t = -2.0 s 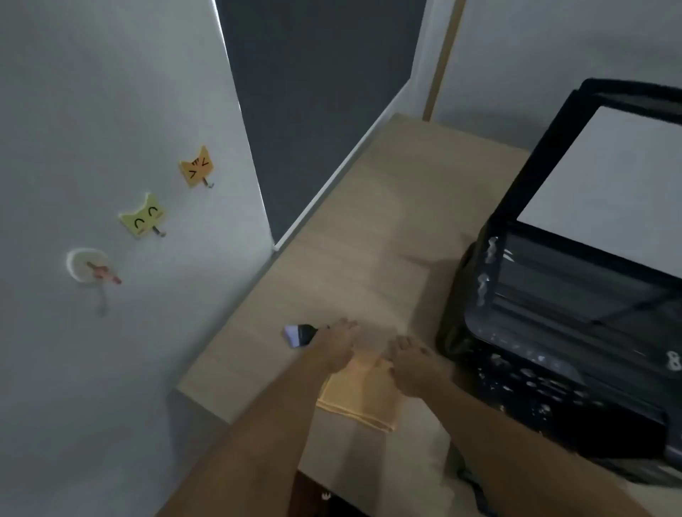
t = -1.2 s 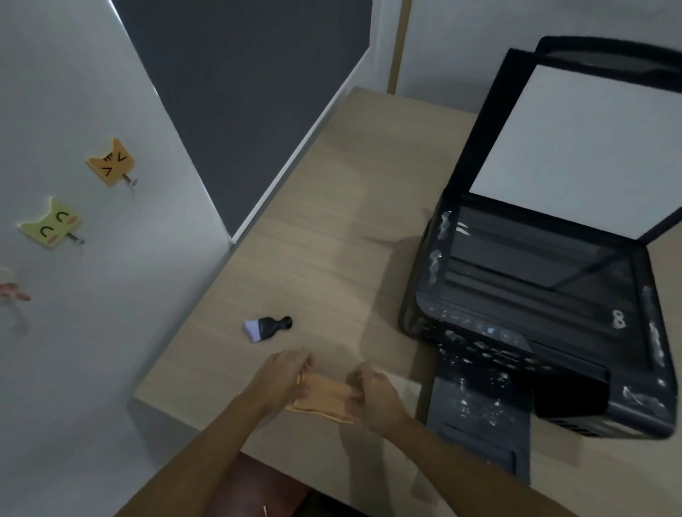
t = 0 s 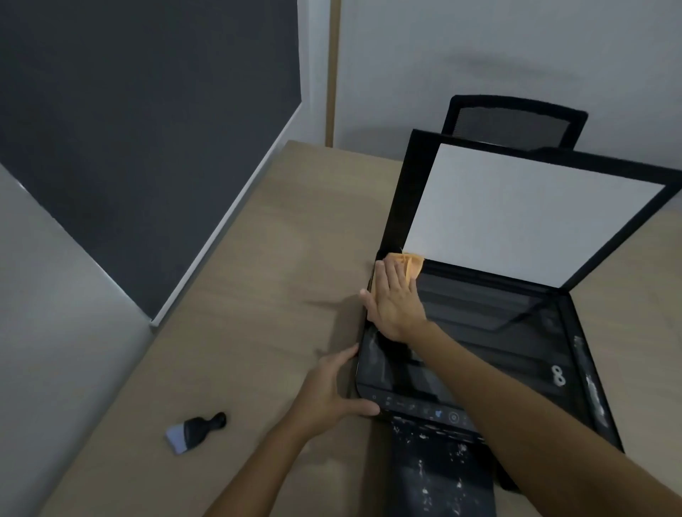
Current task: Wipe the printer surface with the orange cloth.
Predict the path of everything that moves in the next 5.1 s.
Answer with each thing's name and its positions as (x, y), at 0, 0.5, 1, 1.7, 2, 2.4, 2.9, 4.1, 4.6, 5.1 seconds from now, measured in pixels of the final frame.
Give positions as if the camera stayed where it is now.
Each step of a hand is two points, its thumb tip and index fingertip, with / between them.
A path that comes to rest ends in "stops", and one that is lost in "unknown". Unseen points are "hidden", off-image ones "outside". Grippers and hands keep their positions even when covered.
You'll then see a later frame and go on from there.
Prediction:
orange cloth: (405, 269) (396, 278) (391, 312) (381, 318) (388, 299) (395, 282) (387, 335) (633, 371) (562, 317) (557, 313)
left hand: (382, 412)/(360, 343) (384, 415)/(369, 347) (376, 413)/(364, 350) (374, 410)/(360, 347) (375, 410)/(363, 349) (375, 411)/(360, 347) (358, 392)/(360, 353) (381, 331)/(365, 315) (388, 333)/(364, 314) (396, 334)/(367, 315)
right hand: (364, 289)/(383, 263) (362, 303)/(376, 274) (380, 299)/(368, 306) (362, 355)/(368, 311) (363, 329)/(376, 292) (368, 304)/(383, 272) (377, 365)/(366, 333) outside/(648, 375) (559, 334)/(566, 306) (556, 328)/(567, 301)

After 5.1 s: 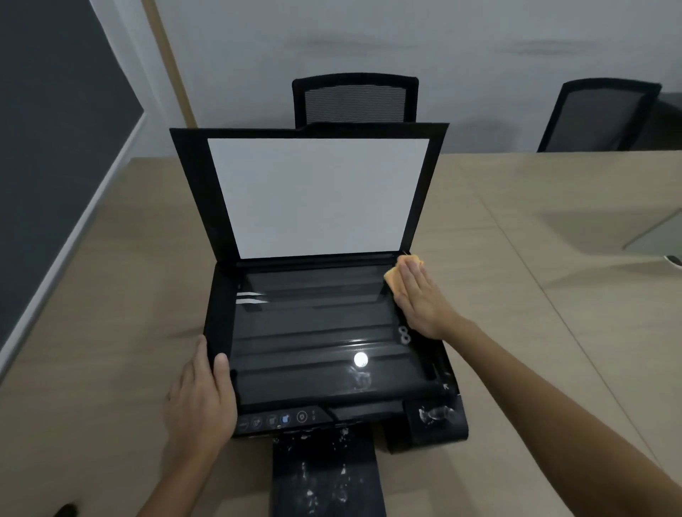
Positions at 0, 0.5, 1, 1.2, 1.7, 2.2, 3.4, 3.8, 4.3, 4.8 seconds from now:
orange cloth: (400, 275) (458, 325) (422, 364) (414, 368) (438, 400) (408, 399) (400, 273) (447, 385) (370, 402) (411, 392)
right hand: (400, 290)/(407, 262) (480, 313)/(453, 291) (419, 385)/(431, 352) (394, 401)/(413, 362) (460, 430)/(446, 377) (429, 431)/(396, 402) (416, 288)/(407, 265) (478, 433)/(444, 387) (380, 445)/(349, 400) (409, 422)/(389, 379)

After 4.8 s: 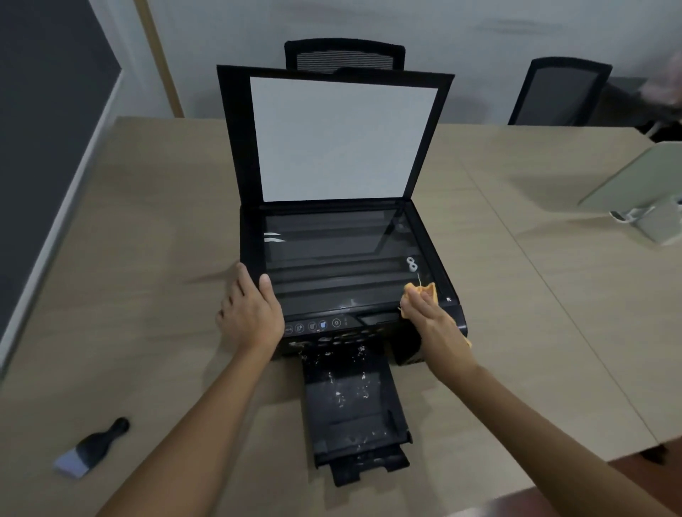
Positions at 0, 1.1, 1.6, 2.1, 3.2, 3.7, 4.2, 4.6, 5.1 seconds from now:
orange cloth: (422, 301) hidden hidden hidden (356, 331) (296, 330) (243, 345) (396, 325) (257, 314)

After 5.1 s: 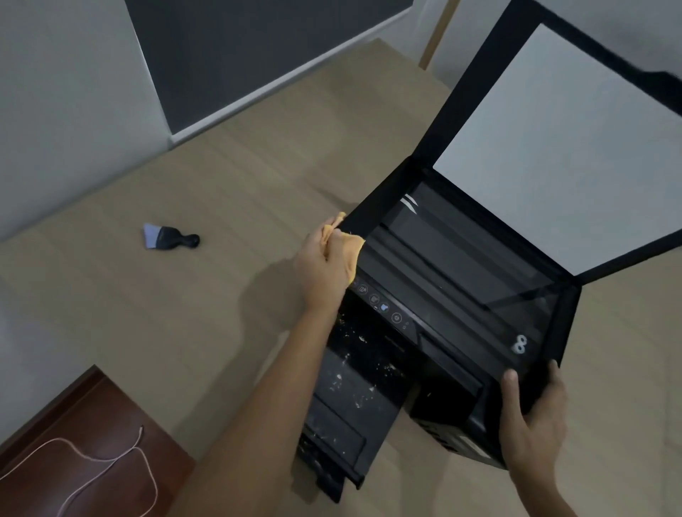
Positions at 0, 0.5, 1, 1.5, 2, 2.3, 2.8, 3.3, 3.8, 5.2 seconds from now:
orange cloth: (343, 248) (341, 260) (324, 283) (464, 395) (439, 393) (440, 401) (459, 448) (461, 432) (452, 443) (352, 283)
left hand: (332, 233)/(333, 219) (324, 248)/(328, 224) (306, 267)/(322, 283) (464, 392)/(457, 391) (444, 386)/(434, 395) (445, 409)/(451, 417) (443, 394)/(443, 404) (458, 408)/(449, 411) (438, 397)/(437, 389) (338, 250)/(305, 234)
right hand: (512, 375)/(551, 358) (508, 377)/(550, 360) (527, 375)/(557, 359) (543, 379)/(566, 362) (537, 380)/(562, 366) (536, 379)/(561, 364) (536, 378)/(560, 365) (543, 383)/(560, 366) (540, 381)/(559, 364) (537, 383)/(558, 365)

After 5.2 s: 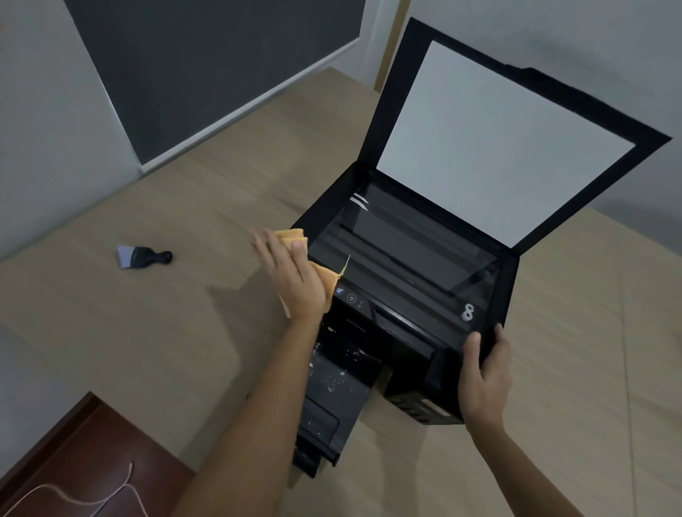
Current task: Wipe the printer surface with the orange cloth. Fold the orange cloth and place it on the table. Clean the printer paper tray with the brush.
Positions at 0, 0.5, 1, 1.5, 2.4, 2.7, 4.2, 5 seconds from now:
orange cloth: (310, 273) (315, 275) (263, 304) (166, 290) (130, 242) (164, 321) (156, 304) (153, 311)
left hand: (293, 244)/(264, 233) (310, 251)/(277, 235) (227, 262)/(255, 257) (157, 256)/(156, 216) (28, 237)/(32, 236) (69, 334)/(68, 333) (137, 327)/(143, 300) (138, 323)/(149, 304)
right hand: (477, 337)/(499, 323) (479, 337)/(503, 324) (363, 327)/(371, 301) (165, 282)/(174, 288) (213, 268)/(204, 263) (216, 371)/(203, 366) (169, 309)/(171, 296) (151, 257)/(163, 243)

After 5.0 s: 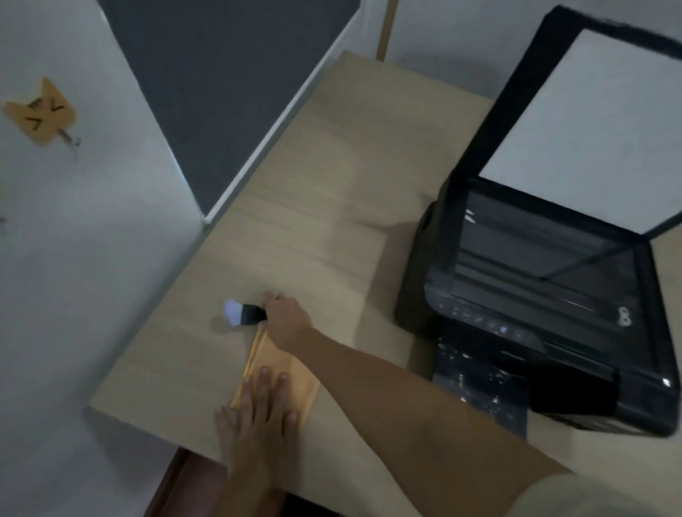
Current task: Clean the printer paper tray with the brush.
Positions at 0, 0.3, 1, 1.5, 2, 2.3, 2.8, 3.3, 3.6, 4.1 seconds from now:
small black brush with pale bristles: (250, 314) (344, 314) (517, 381) (430, 368) (442, 369) (452, 369) (499, 395) (469, 417) (552, 430) (544, 437)
left hand: (294, 402)/(286, 373) (309, 406)/(300, 363) (437, 456)/(439, 448) (430, 464)/(434, 465) (428, 460)/(438, 458) (424, 458)/(435, 455) (422, 459)/(435, 448) (417, 454)/(428, 451) (421, 460)/(433, 447) (428, 463)/(440, 451)
right hand: (267, 321)/(271, 302) (349, 334)/(358, 334) (520, 388)/(518, 375) (441, 369)/(435, 361) (448, 369)/(445, 366) (458, 377)/(451, 366) (498, 399)/(495, 396) (475, 423)/(469, 427) (560, 430)/(558, 442) (552, 434)/(564, 465)

